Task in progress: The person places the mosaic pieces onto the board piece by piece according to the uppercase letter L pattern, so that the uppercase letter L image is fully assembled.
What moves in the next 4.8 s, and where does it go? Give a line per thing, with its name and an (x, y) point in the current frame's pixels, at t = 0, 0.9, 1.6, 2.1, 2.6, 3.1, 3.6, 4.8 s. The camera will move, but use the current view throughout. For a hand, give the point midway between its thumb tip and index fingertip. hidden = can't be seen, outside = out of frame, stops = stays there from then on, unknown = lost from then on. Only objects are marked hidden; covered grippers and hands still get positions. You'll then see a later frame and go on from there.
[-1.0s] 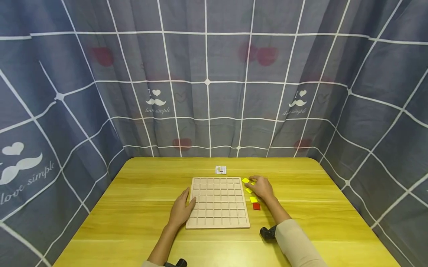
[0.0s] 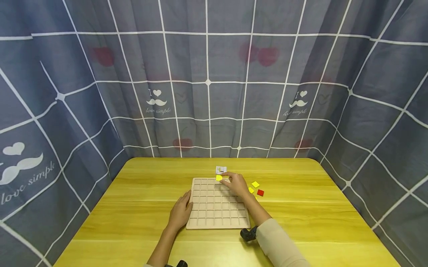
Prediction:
yellow square tile: (219, 178) (210, 187) stops
yellow square tile: (255, 184) (255, 184) (255, 184) (256, 184) (241, 182) (216, 191) (210, 193) (210, 193)
right hand: (219, 180) (210, 188) (247, 182) (257, 187) (241, 186) (215, 193) (210, 194) (247, 189)

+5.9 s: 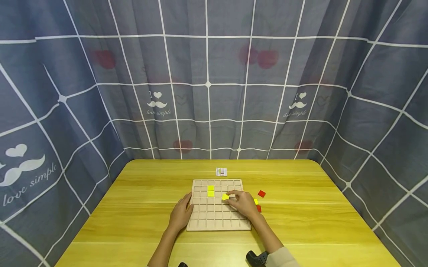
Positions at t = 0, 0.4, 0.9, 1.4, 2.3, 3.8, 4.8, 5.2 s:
yellow square tile: (225, 197) (212, 200) stops
yellow square tile: (256, 201) (256, 201) (256, 201) (256, 200) (254, 199) (213, 206) stops
right hand: (224, 199) (210, 202) (210, 201) (234, 197) (256, 200) (212, 209) stops

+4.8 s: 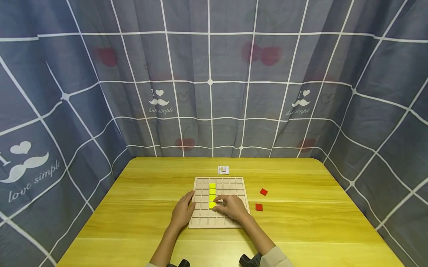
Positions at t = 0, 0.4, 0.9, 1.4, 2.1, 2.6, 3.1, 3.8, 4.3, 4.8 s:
red square tile: (259, 207) (259, 207) (259, 207) (259, 207) (259, 205) (239, 202) (221, 203) stops
right hand: (211, 208) (212, 207) (230, 201) (259, 204) (259, 208) (238, 205) (219, 206) (219, 207) (219, 207) (238, 198)

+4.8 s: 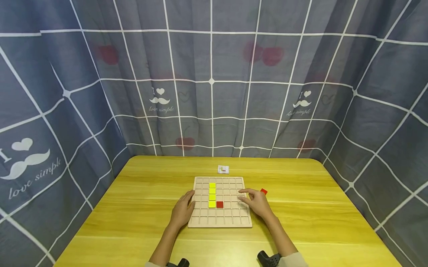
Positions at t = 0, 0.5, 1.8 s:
red square tile: (264, 191) (264, 192) (238, 198)
right hand: (238, 197) (261, 192) (237, 201)

